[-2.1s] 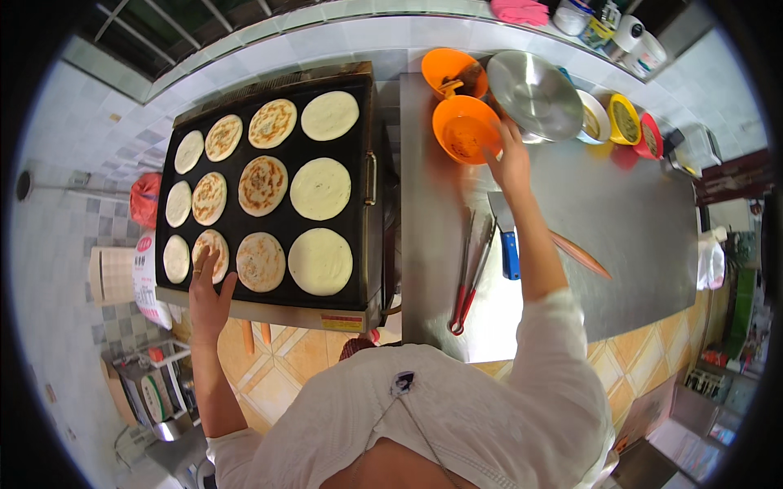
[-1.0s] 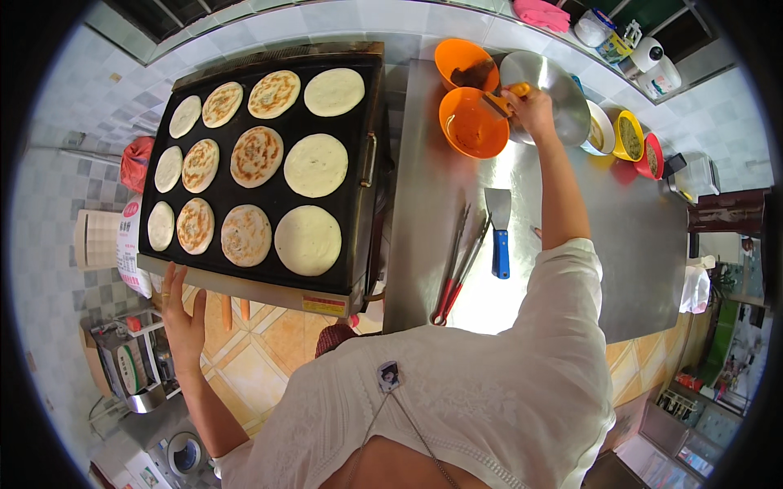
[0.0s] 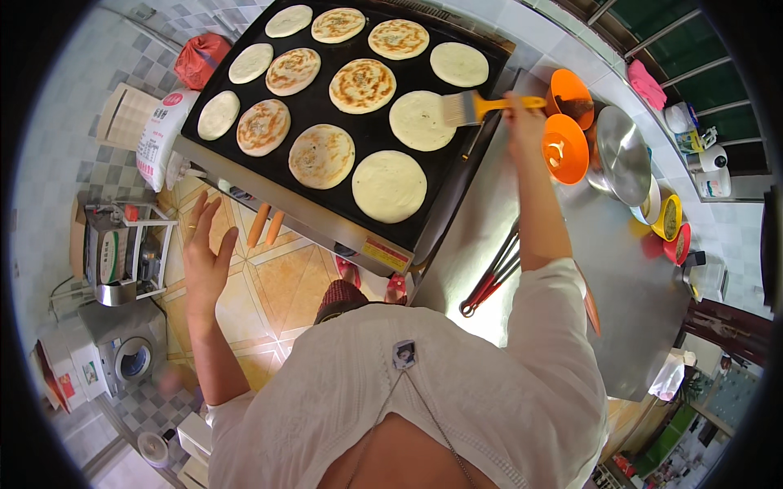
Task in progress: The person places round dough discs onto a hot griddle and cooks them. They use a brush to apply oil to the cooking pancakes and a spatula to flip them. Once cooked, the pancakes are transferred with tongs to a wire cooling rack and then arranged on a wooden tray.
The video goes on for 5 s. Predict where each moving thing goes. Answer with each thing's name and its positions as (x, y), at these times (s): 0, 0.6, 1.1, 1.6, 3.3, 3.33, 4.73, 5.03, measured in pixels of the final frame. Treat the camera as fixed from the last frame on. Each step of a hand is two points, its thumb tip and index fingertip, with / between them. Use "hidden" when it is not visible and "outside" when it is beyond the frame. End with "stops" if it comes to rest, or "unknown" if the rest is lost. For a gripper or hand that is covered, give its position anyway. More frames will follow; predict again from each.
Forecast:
orange-handled basting brush: (487, 106) (425, 167) (597, 149) (606, 161) (280, 61) (276, 64) (579, 125) (579, 125)
red-handled metal tongs: (493, 271) (493, 271) (493, 271) (493, 271) (493, 271) (493, 271) (493, 271) (506, 256)
left hand: (227, 229)/(215, 201) (214, 263)/(201, 240) (208, 261)/(198, 239) (195, 260)/(185, 242) (162, 249)/(155, 239) (162, 250)/(155, 241) (240, 232)/(240, 228) (271, 213)/(271, 216)
right hand: (508, 93)/(509, 99) (462, 142)/(462, 147) (606, 143)/(603, 148) (612, 157)/(615, 162) (277, 46)/(282, 48) (278, 45)/(283, 47) (557, 236)/(565, 241) (491, 271)/(504, 269)

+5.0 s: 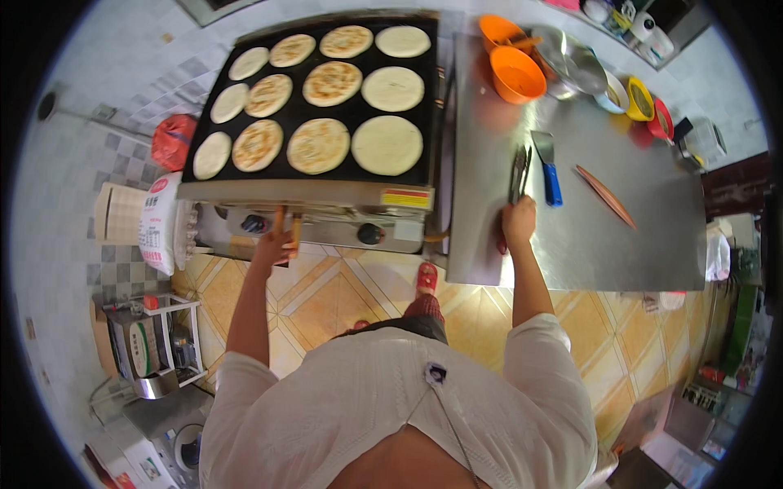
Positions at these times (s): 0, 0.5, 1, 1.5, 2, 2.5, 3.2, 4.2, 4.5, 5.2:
red-handled metal tongs: (517, 189) (446, 338) (343, 364) (333, 318) (329, 323) (328, 323) (318, 298) outside outside (331, 307)
wire rack oven drawer with wooden handle: (291, 213) (299, 210) (291, 294) (294, 298) (299, 292) (298, 292) (299, 293) (291, 263) (278, 266) (303, 292)
round browned flatbread: hidden hidden (290, 290) (285, 253) (284, 253) (285, 254) (291, 249) outside outside outside
round browned flatbread: hidden hidden (284, 250) hidden hidden hidden (294, 255) outside outside outside
left hand: (287, 231)/(288, 235) (311, 247)/(311, 250) (304, 375)/(305, 375) (305, 385)/(306, 386) (307, 381)/(309, 381) (306, 380)/(308, 381) (303, 378)/(305, 376) (292, 315)/(293, 317) (290, 322)/(291, 324) (309, 388)/(313, 384)
right hand: (510, 206)/(521, 200) (430, 357)/(436, 340) (343, 377)/(346, 374) (332, 330)/(333, 330) (326, 331)/(329, 335) (327, 331)/(328, 337) (315, 307)/(317, 314) outside outside (329, 321)/(332, 326)

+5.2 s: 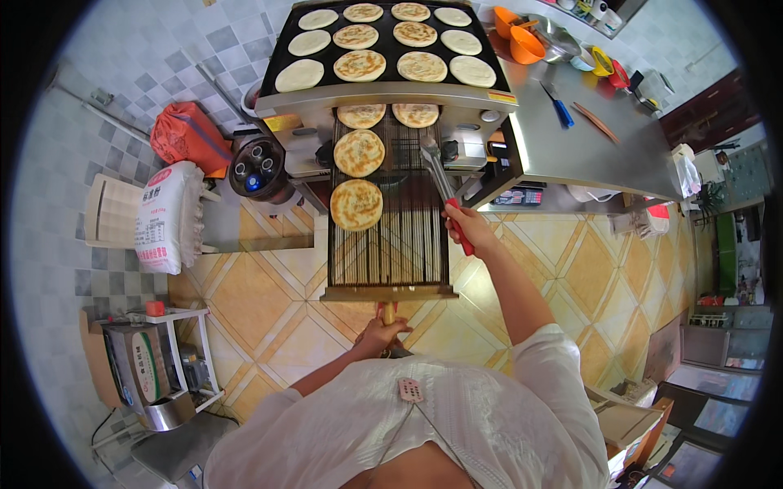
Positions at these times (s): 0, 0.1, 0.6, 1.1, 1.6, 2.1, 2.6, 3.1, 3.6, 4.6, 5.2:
red-handled metal tongs: (447, 193) (438, 184) (436, 198) (413, 179) (406, 165) (558, 301) (567, 479) outside (522, 310) (425, 216) (438, 225)
wire rack oven drawer with wooden handle: (389, 210) (387, 216) (391, 217) (390, 214) (394, 214) (397, 233) (407, 212) (425, 219) (403, 226) (389, 214) (401, 230)
round browned flatbread: (356, 204) (356, 204) (356, 204) (356, 204) (356, 204) (356, 204) (356, 204) (356, 204) (356, 204) (363, 155) (410, 163)
round browned flatbread: (360, 153) (360, 153) (360, 153) (360, 153) (360, 153) (360, 153) (360, 153) (360, 153) (360, 153) (360, 153) (393, 180)
round browned flatbread: (416, 115) (416, 115) (397, 140) (361, 120) (368, 120) (519, 245) (608, 462) outside stops
round browned flatbread: (361, 115) (361, 115) (361, 115) (406, 157) (460, 213) (514, 278) (601, 460) outside stops
left hand: (403, 322)/(403, 320) (405, 332)/(403, 330) (412, 336)/(413, 333) (414, 337)/(415, 339) (412, 338)/(413, 339) (399, 327)/(399, 327) (406, 295)/(406, 293) (413, 297)/(413, 296) (401, 315)/(404, 316) (418, 333)/(416, 336) (407, 330)/(410, 333)
right hand: (448, 205)/(445, 217) (438, 192)/(434, 203) (441, 217)/(435, 221) (419, 191)/(416, 203) (412, 178)/(410, 190) (573, 341)/(588, 330) (549, 481)/(546, 479) outside (522, 337)/(517, 337) (431, 230)/(438, 246) (445, 250)/(443, 262)

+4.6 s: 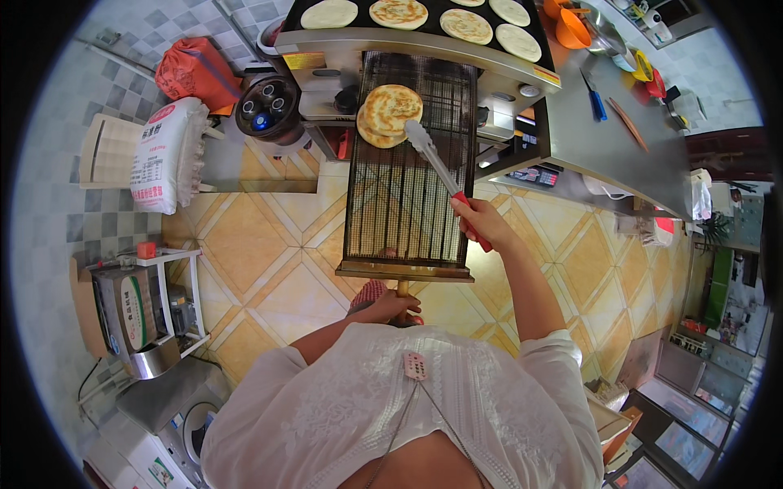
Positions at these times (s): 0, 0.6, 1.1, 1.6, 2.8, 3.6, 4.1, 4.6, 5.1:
red-handled metal tongs: (448, 183) (462, 196) (525, 486) outside (541, 263) (482, 244) (483, 279) (467, 304) (489, 268)
wire rack oven drawer with wooden handle: (410, 175) (421, 194) (447, 180) (466, 205) (418, 85) stops
wire rack oven drawer with wooden handle: hidden hidden hidden hidden (411, 119) (407, 180) (409, 191) stops
round browned flatbread: (393, 109) (444, 125) (569, 475) outside hidden hidden hidden hidden hidden
round browned flatbread: (378, 130) (422, 140) (565, 472) outside hidden hidden hidden hidden hidden
round browned flatbread: hidden hidden hidden hidden hidden (446, 160) (444, 228) (427, 271) (439, 243)
left hand: (419, 303)/(416, 305) (408, 298)/(410, 301) (417, 261)/(414, 260) (442, 270)/(435, 263) (412, 112)/(415, 116) (414, 275)/(411, 273) (400, 278)/(397, 262) (387, 270)/(406, 271) (389, 271)/(408, 272)
right hand: (453, 200)/(457, 217) (465, 223)/(459, 235) (509, 487)/(502, 484) outside/(511, 486) (530, 290)/(517, 296) (482, 256)/(482, 271) (493, 312)/(496, 317) (492, 337)/(495, 329) (526, 295)/(531, 278)

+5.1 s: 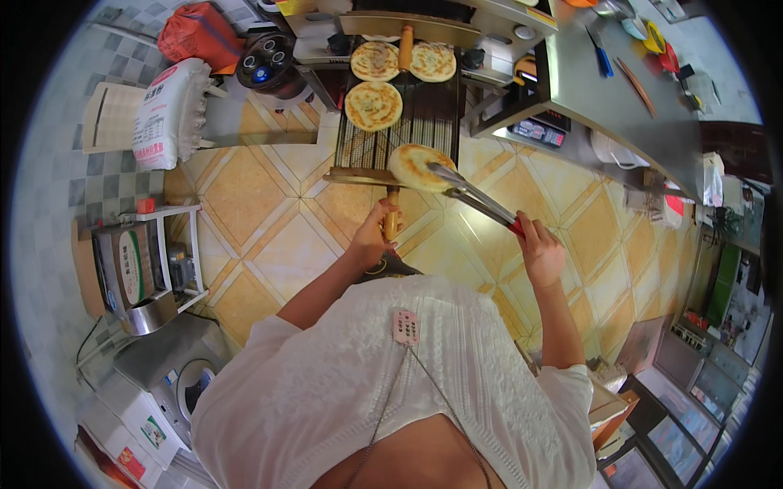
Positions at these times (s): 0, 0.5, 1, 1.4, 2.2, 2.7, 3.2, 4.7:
red-handled metal tongs: (480, 200) (463, 157) (439, 159) (419, 140) (459, 485) (520, 439) (459, 180) (428, 159)
wire rack oven drawer with wooden handle: (399, 125) (399, 126) (398, 125) (398, 128) (413, 97) (391, 105) (395, 126) (402, 146)
round browned flatbread: (423, 167) (431, 99) (379, 96) (375, 90) (499, 484) (459, 473) stops
round browned flatbread: (373, 105) (373, 105) (373, 105) (364, 107) (495, 478) (480, 463) stops
round browned flatbread: (376, 61) (376, 61) (376, 61) (376, 61) (376, 61) (376, 61) (376, 61) (389, 103)
left hand: (375, 204)/(396, 208) (386, 211)/(396, 213) (390, 216)/(400, 217) (389, 224)/(396, 220) (412, 164)/(413, 172) (379, 149)/(383, 160) (400, 206)/(399, 203) (413, 238)/(413, 236)
right hand: (520, 234)/(525, 214) (465, 172)/(459, 181) (442, 178)/(446, 190) (428, 156)/(429, 171) (447, 481)/(441, 477) (505, 448)/(499, 437) (458, 202)/(457, 216) (436, 188)/(439, 198)

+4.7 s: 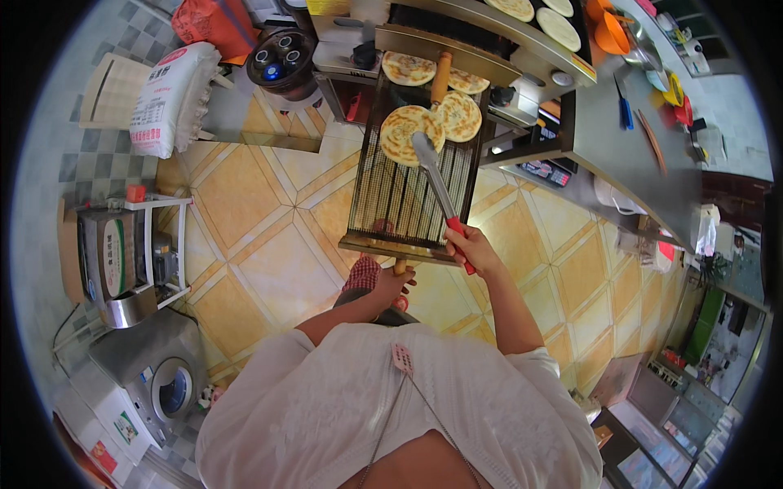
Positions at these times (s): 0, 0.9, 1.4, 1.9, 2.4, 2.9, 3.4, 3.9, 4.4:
red-handled metal tongs: (443, 199) (440, 333) (492, 485) outside (520, 363) (452, 161) (464, 205) (472, 182) (478, 197)
wire rack oven drawer with wooden handle: (414, 177) (429, 186) (461, 179) (453, 178) (422, 184) (420, 173) (407, 171) (409, 171) (408, 181)
round browned flatbread: (411, 134) (444, 308) outside outside (554, 451) (420, 164) stops
round browned flatbread: (458, 117) (458, 117) (458, 117) (458, 117) (458, 117) (458, 117) (458, 117) (444, 129) (447, 158)
left hand: (413, 273)/(412, 271) (403, 255)/(408, 248) (417, 224)/(415, 225) (429, 218)/(429, 222) (387, 244)/(386, 235) (414, 269)/(410, 257) (397, 272)/(396, 261) (394, 271)/(394, 260) (393, 286)/(394, 279)
right hand: (448, 231)/(448, 241) (437, 366)/(435, 368) (466, 488)/outside outside (521, 398)/(534, 391) (485, 199)/(489, 193) (465, 222)/(456, 227) (490, 220)/(499, 214) (471, 216)/(473, 226)

